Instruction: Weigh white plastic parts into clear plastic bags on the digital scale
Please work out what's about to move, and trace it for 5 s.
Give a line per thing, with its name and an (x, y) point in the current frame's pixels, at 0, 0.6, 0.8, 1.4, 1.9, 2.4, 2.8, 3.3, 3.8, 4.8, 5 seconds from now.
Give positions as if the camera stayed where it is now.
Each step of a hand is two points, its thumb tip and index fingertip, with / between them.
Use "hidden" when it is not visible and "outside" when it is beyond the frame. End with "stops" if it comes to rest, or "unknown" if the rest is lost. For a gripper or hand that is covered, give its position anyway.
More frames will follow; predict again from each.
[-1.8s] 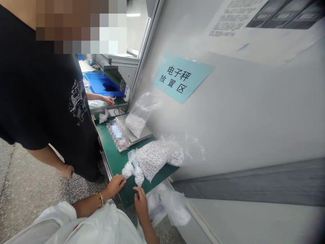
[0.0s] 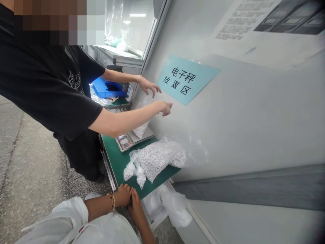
left hand: (131, 197)/(124, 195) (130, 198)/(129, 191) (129, 196)/(129, 194) (131, 200)/(132, 192) stops

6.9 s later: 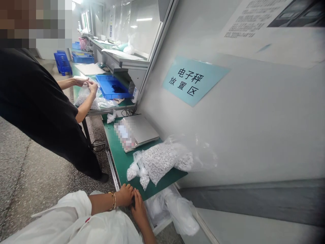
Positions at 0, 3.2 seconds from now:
left hand: (134, 203)/(135, 192) (131, 220)/(142, 221)
right hand: (134, 206)/(132, 190) (129, 211)/(121, 198)

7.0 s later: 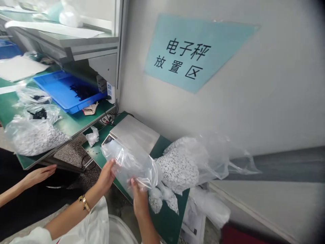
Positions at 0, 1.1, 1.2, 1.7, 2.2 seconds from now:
empty clear plastic bag: (133, 165) (130, 134) (130, 134) (136, 133) (136, 133)
left hand: (116, 159)/(116, 161) (136, 144)/(137, 136) (136, 144)/(137, 135) (134, 162)/(141, 159) (125, 169)/(129, 171)

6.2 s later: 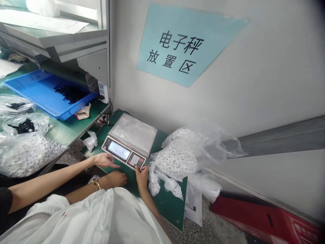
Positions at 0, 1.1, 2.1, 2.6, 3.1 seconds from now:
right hand: (137, 166)/(142, 169) (138, 167)/(141, 170) (139, 171)/(141, 175) (142, 173)/(143, 177) (145, 175)/(147, 179)

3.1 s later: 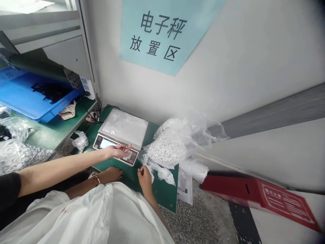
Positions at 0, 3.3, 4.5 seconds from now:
empty clear plastic bag: (124, 126) (144, 191) (159, 192)
left hand: (122, 143)/(116, 145) (183, 169)/(184, 167) (125, 130)/(134, 131)
right hand: (139, 168)/(141, 172) (159, 189)/(157, 191) (163, 172)/(166, 168)

